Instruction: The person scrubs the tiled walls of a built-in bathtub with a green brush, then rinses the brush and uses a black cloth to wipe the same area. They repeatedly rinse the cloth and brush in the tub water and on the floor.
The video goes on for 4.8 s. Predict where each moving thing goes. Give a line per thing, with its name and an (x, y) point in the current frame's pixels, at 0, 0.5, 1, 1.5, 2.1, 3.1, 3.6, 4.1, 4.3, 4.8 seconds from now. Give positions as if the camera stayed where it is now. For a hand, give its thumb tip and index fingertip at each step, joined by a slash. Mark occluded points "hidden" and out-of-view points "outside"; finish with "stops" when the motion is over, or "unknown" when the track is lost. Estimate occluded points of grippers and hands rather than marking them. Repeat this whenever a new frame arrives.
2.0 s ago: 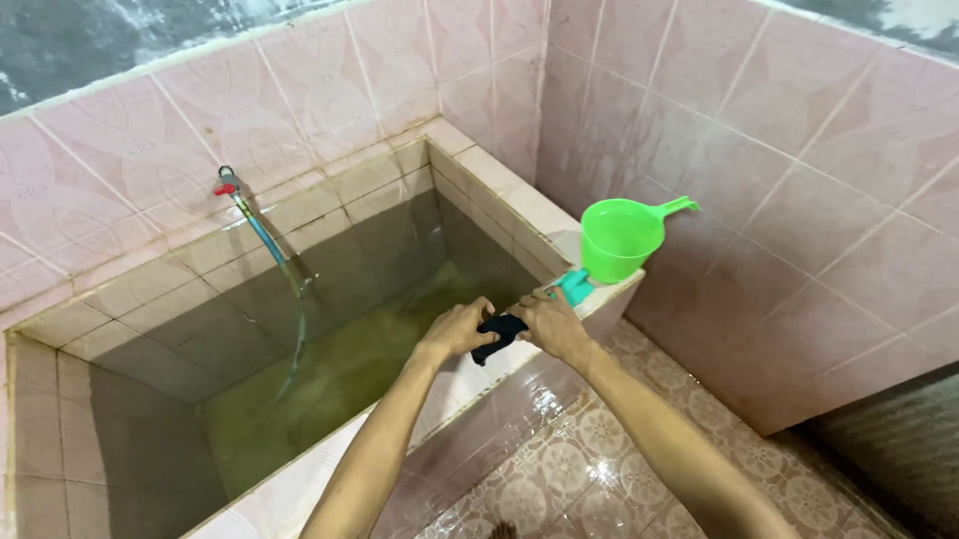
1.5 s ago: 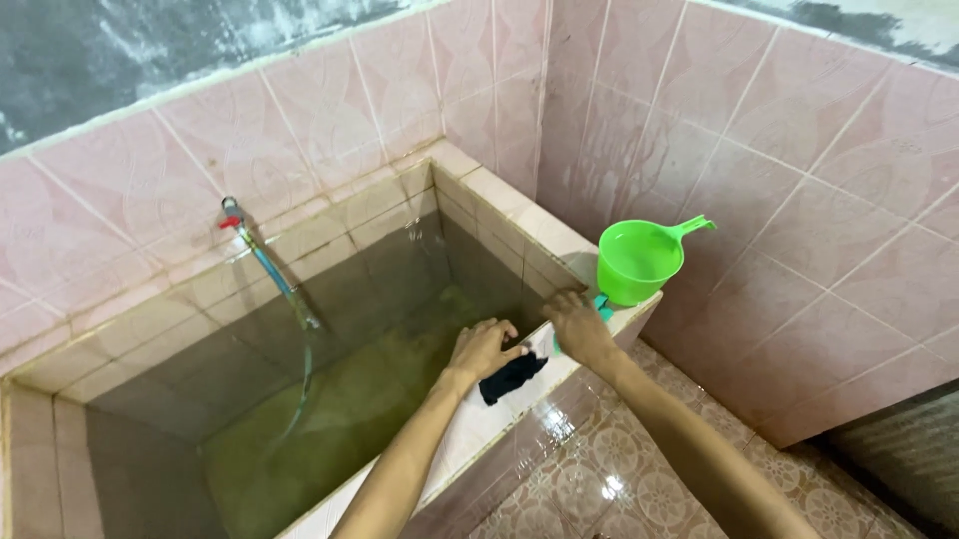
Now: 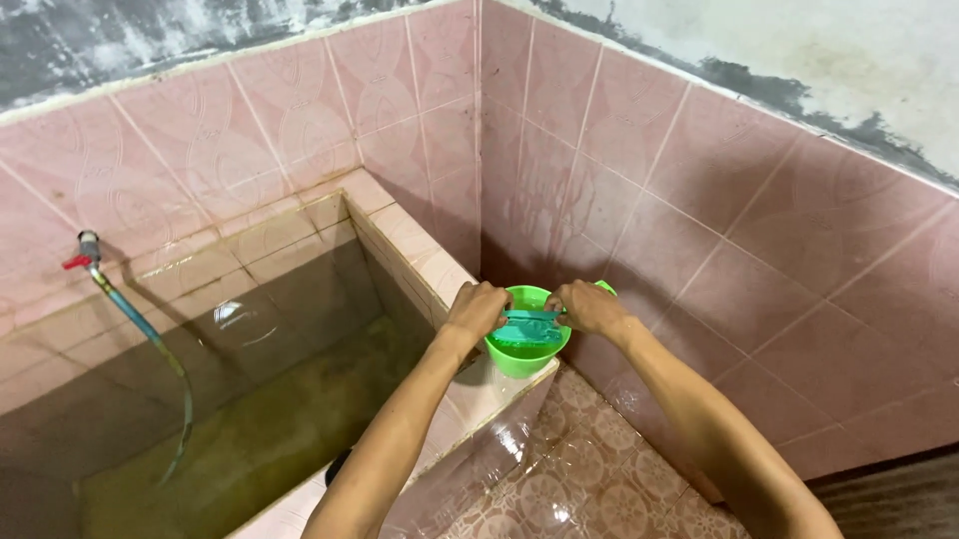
teal scrub brush: (529, 326) (535, 302) (536, 299) (536, 301) (535, 315) (483, 466) (473, 494) outside outside outside
left hand: (504, 320)/(502, 310) (502, 303)/(501, 294) (505, 307)/(502, 298) (505, 301)/(505, 292) (502, 316)/(505, 306) (458, 487)/(458, 478) (451, 517)/(441, 510) outside outside outside
right hand: (557, 323)/(551, 312) (563, 291)/(553, 280) (564, 294)/(553, 281) (566, 292)/(555, 278) (565, 308)/(554, 292) (523, 462)/(517, 453) (503, 494)/(500, 479) (488, 531)/(485, 509) (477, 519)/(474, 499) (474, 537)/(473, 526)

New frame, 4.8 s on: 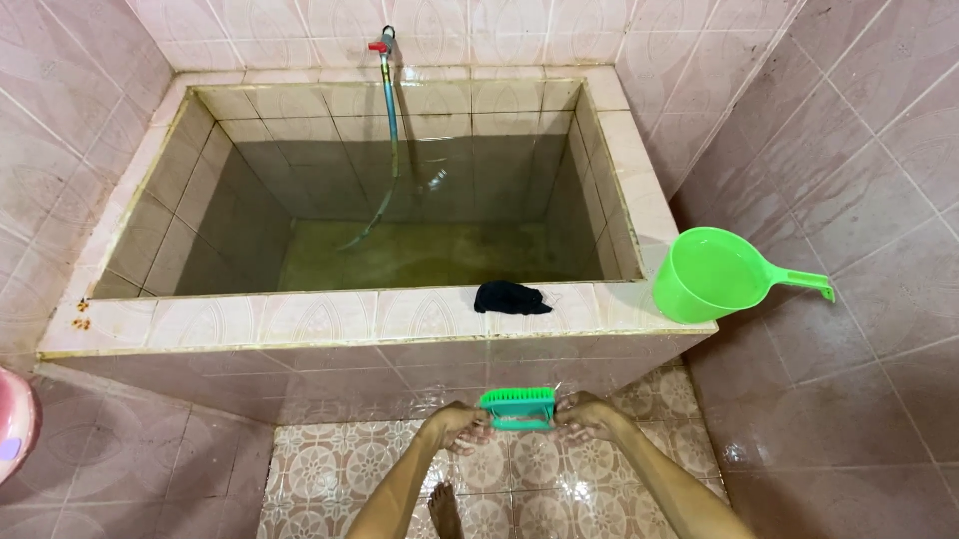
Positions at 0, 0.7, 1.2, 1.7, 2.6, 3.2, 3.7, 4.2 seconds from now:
teal scrub brush: (518, 409) (521, 403) (547, 373) (746, 270) (720, 275) (785, 250) (647, 339) (604, 315)
left hand: (490, 413)/(491, 425) (497, 396)/(490, 410) (516, 376)/(511, 376) (701, 273)/(705, 262) (682, 261)/(681, 251) (759, 237)/(755, 225) (612, 323)/(611, 315) (582, 315)/(584, 286)
right hand: (551, 417)/(553, 411) (559, 403)/(556, 399) (577, 395)/(569, 379) (795, 301)/(789, 274) (765, 270)/(759, 256) (836, 264)/(840, 239) (703, 349)/(695, 333) (651, 318)/(640, 297)

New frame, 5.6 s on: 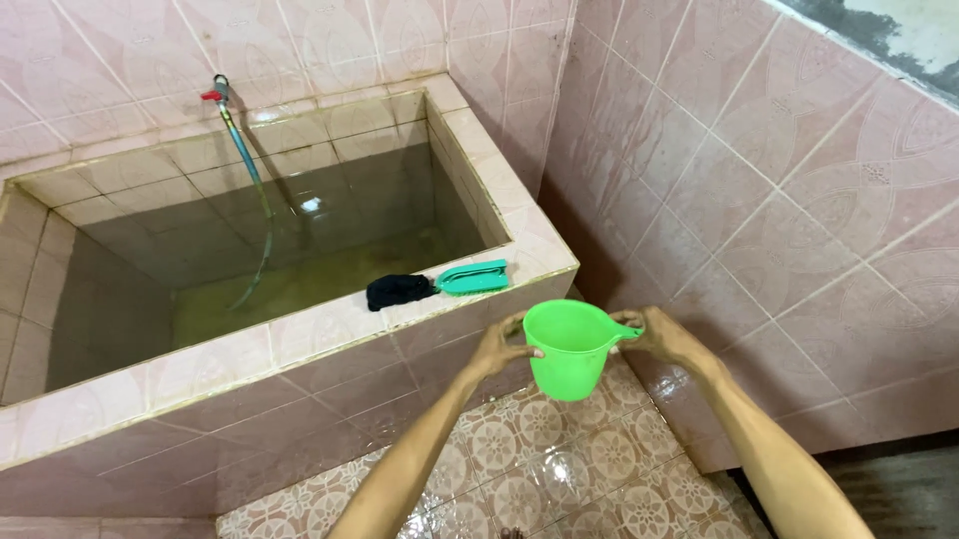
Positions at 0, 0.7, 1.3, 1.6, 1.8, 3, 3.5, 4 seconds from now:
green plastic water dipper: (569, 347) (381, 399) (334, 454) (301, 422) (250, 352) (275, 220) (295, 265) (266, 216)
left hand: (544, 354)/(529, 312) (349, 373)/(341, 383) (294, 411)/(292, 455) (234, 370)/(252, 414) (159, 315)/(187, 324) (247, 249)/(253, 256) (269, 275)/(270, 282) (228, 213)/(233, 212)
right hand: (613, 348)/(598, 320) (425, 373)/(432, 381) (381, 420)/(398, 436) (354, 388)/(366, 388) (310, 332)/(312, 306) (309, 226)/(308, 226) (309, 244)/(324, 255) (296, 188)/(320, 218)

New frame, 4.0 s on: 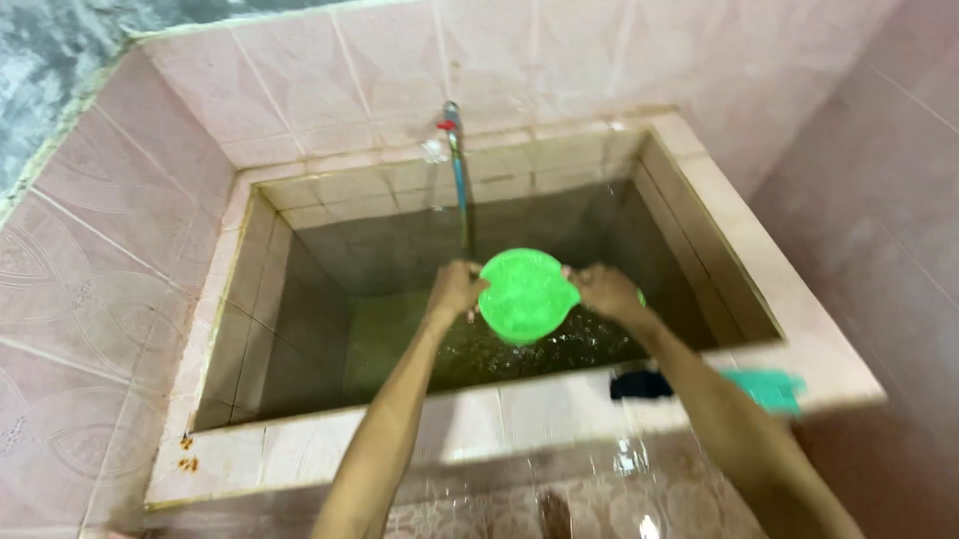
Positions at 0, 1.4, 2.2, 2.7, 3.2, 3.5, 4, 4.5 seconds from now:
green plastic water dipper: (526, 295) outside outside outside outside outside outside outside
left hand: (487, 286)/(485, 280) outside outside outside outside outside outside outside
right hand: (565, 271)/(577, 303) outside outside outside outside outside outside outside

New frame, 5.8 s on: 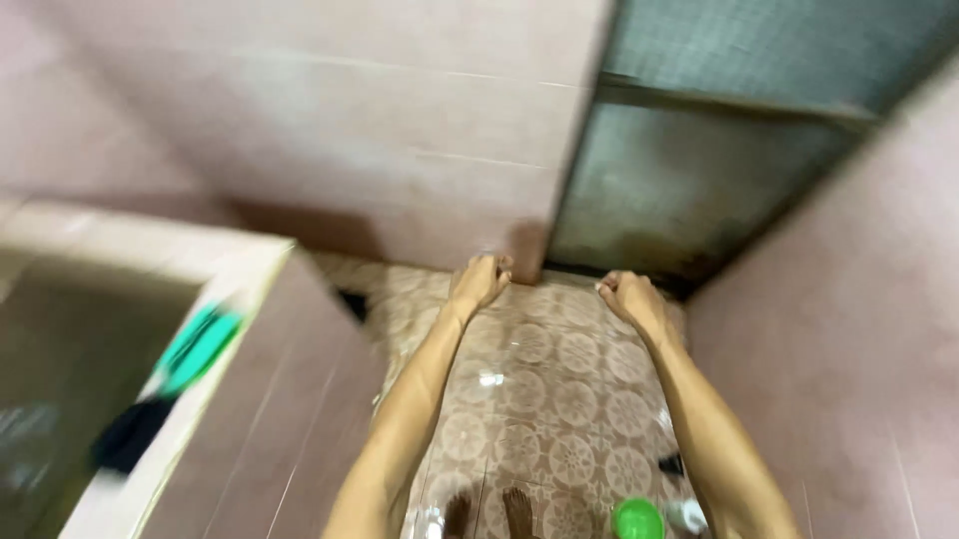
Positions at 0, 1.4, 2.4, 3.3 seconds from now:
teal scrub brush: (198, 349) (283, 296) (495, 369) (444, 447)
left hand: (507, 273)/(509, 265) (273, 307)/(278, 294) (470, 364)/(477, 361) (431, 452)/(431, 443)
right hand: (599, 287)/(602, 287) (318, 286)/(312, 276) (512, 371)/(510, 365) (453, 444)/(447, 437)

